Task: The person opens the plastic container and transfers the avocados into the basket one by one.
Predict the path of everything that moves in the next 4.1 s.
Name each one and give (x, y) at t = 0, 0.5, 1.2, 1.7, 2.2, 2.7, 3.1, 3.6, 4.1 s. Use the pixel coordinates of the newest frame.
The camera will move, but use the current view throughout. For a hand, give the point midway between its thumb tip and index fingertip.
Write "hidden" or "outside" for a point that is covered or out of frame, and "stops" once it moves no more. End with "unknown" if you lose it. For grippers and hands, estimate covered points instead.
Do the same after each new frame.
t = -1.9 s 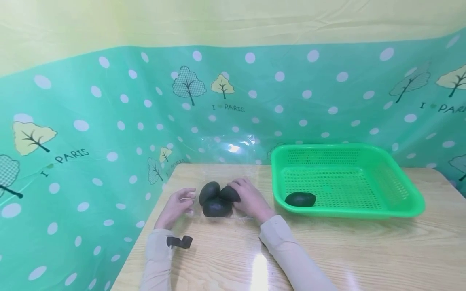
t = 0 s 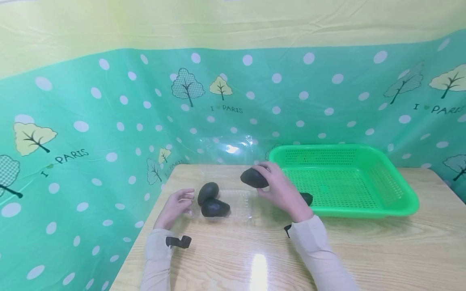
dark avocado: (254, 178) (265, 174) (279, 172) (285, 174) (288, 176) (290, 178) (290, 179) (291, 184) (290, 184)
right hand: (253, 178) (264, 176) (278, 174) (285, 175) (288, 176) stops

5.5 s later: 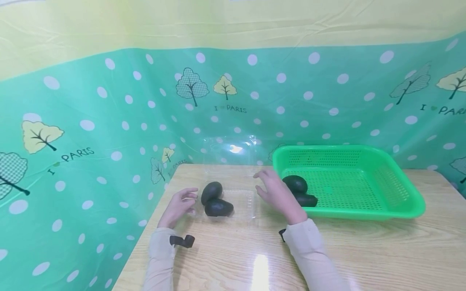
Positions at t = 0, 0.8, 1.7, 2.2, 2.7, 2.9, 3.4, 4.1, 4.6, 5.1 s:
dark avocado: (219, 208) (219, 208) (218, 208) (217, 208) (217, 208) (217, 208) (217, 208) (221, 204) (229, 198) (239, 191)
right hand: (253, 183) (232, 194) (219, 203) (217, 211) (213, 211) (213, 212) (214, 212) (218, 208) (226, 201) (237, 193)

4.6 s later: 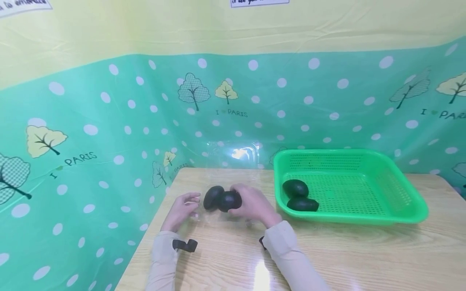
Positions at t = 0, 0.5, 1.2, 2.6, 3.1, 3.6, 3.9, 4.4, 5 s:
dark avocado: (230, 201) (240, 195) (258, 188) (292, 183) (302, 183) (308, 186) (311, 187) (314, 187) (320, 188)
right hand: (227, 204) (238, 197) (253, 186) (287, 181) (299, 182) (306, 185) (308, 186) (312, 185) (317, 187)

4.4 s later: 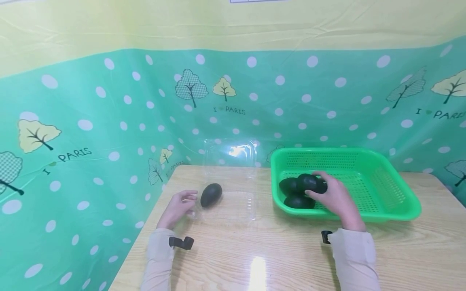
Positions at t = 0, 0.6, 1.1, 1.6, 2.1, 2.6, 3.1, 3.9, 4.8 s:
dark avocado: (312, 184) (317, 186) (319, 188) (318, 192) (317, 195) (319, 198) stops
right hand: (309, 183) (314, 185) (316, 188) (317, 193) (316, 194) (313, 189) (301, 180) (272, 178) (244, 185)

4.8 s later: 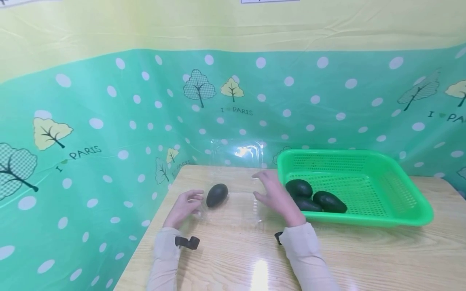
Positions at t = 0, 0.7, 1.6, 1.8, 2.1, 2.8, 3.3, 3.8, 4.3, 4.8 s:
dark avocado: (217, 195) (217, 195) (217, 195) (217, 195) (217, 196) (217, 199) (216, 201) (218, 199) (225, 193) (234, 189)
right hand: (251, 185) (237, 189) (225, 192) (224, 192) (222, 194) (210, 200) (207, 202) (210, 199) (217, 194) (227, 189)

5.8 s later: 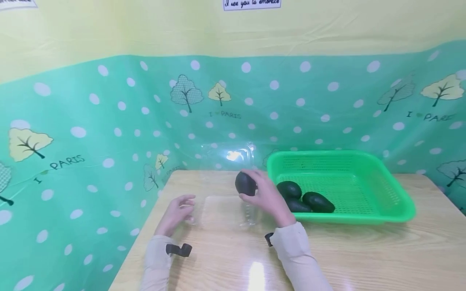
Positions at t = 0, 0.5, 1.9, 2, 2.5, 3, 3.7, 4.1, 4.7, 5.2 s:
dark avocado: (245, 184) (260, 181) (288, 176) (290, 176) (298, 177) (304, 179) (306, 181) (306, 181) (307, 181) (306, 185)
right hand: (238, 184) (252, 181) (282, 175) (284, 175) (293, 176) (299, 177) (302, 179) (302, 178) (304, 177) (304, 183)

